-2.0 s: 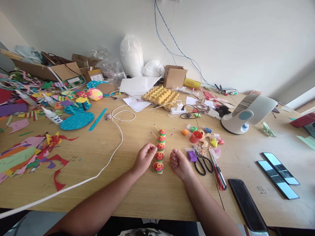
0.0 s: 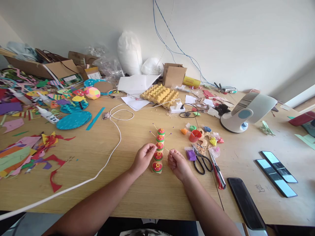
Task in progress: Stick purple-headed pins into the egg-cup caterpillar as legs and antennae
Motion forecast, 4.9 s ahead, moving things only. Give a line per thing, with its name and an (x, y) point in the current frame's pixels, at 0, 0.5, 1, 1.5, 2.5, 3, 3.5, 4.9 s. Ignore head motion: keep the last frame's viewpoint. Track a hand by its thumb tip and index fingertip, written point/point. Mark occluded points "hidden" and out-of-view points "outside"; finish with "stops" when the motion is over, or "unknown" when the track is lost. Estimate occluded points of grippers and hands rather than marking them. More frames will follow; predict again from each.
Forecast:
thin pin with purple head: (167, 150) (167, 150) (167, 150) (165, 151) (164, 153) (164, 152) (164, 153) (163, 155)
left hand: (156, 147)/(156, 149) (157, 149)/(156, 151) (157, 149)/(158, 150) (158, 151)/(160, 149) (160, 153)/(160, 152) (159, 150)/(160, 149) (159, 150)/(160, 154) (161, 154)/(161, 155)
right hand: (171, 151)/(173, 156) (170, 151)/(172, 156) (170, 151)/(172, 156) (168, 152)/(170, 155) (167, 152)/(168, 156) (168, 152)/(169, 156) (167, 152)/(169, 157) (164, 155)/(166, 158)

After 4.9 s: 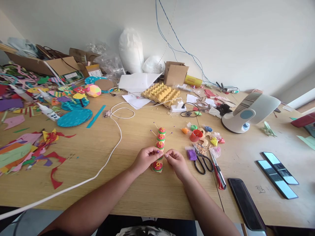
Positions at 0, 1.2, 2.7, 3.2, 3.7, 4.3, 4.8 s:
thin pin with purple head: (163, 154) (153, 141) stops
left hand: (162, 154)/(162, 154) (151, 140)/(150, 140) (152, 140)/(152, 141) (152, 141)/(152, 141) (152, 141)/(152, 141) (153, 142)/(153, 142) (154, 143)/(153, 143)
right hand: (164, 154)/(166, 157) (164, 148)/(163, 142) stops

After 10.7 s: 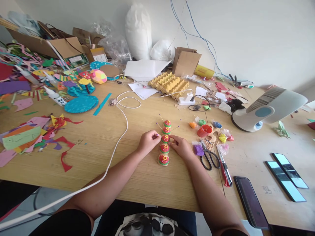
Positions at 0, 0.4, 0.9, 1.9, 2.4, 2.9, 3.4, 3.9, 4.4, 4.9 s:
thin pin with purple head: hidden hidden hidden (181, 144) (175, 149) (169, 146) (169, 147) (169, 147) (171, 143) (169, 146)
left hand: (160, 137)/(159, 138) (160, 136)/(159, 137) (160, 137)/(159, 133) (161, 141)/(161, 135) (170, 149)/(172, 147) (168, 147)/(168, 146) (167, 149)/(168, 149) (167, 149)/(167, 150) (166, 145)/(168, 143) (167, 147)/(169, 146)
right hand: (169, 143)/(168, 136) (169, 143)/(168, 136) (169, 143)/(168, 136) (184, 133)/(177, 134) (177, 137)/(168, 135) (170, 148)/(169, 149) (168, 150)/(169, 151) (169, 149)/(170, 150) (174, 142)/(172, 144) (169, 145)/(169, 148)

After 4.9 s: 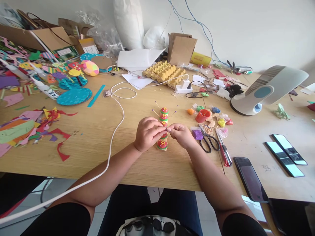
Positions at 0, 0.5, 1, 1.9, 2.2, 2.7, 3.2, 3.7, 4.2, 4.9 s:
thin pin with purple head: (166, 129) (166, 129) (168, 125) (166, 127) (166, 128) (167, 131) (171, 129) (176, 127) (168, 128) (173, 127)
left hand: (165, 131)/(166, 129) (162, 130)/(163, 129) (161, 127)/(164, 126) (159, 125)/(166, 123) (163, 129)/(169, 126) (165, 130)/(167, 129) (168, 134)/(169, 133) (157, 122)/(157, 123) (162, 127)/(166, 125) (159, 125)/(162, 124)
right hand: (167, 128)/(167, 132) (168, 127)/(169, 130) (169, 125)/(171, 129) (166, 129)/(168, 133) (166, 129)/(169, 134) (165, 132)/(168, 136) (164, 138)/(165, 140) (178, 126)/(179, 123) (168, 129)/(169, 132) (173, 123)/(174, 126)

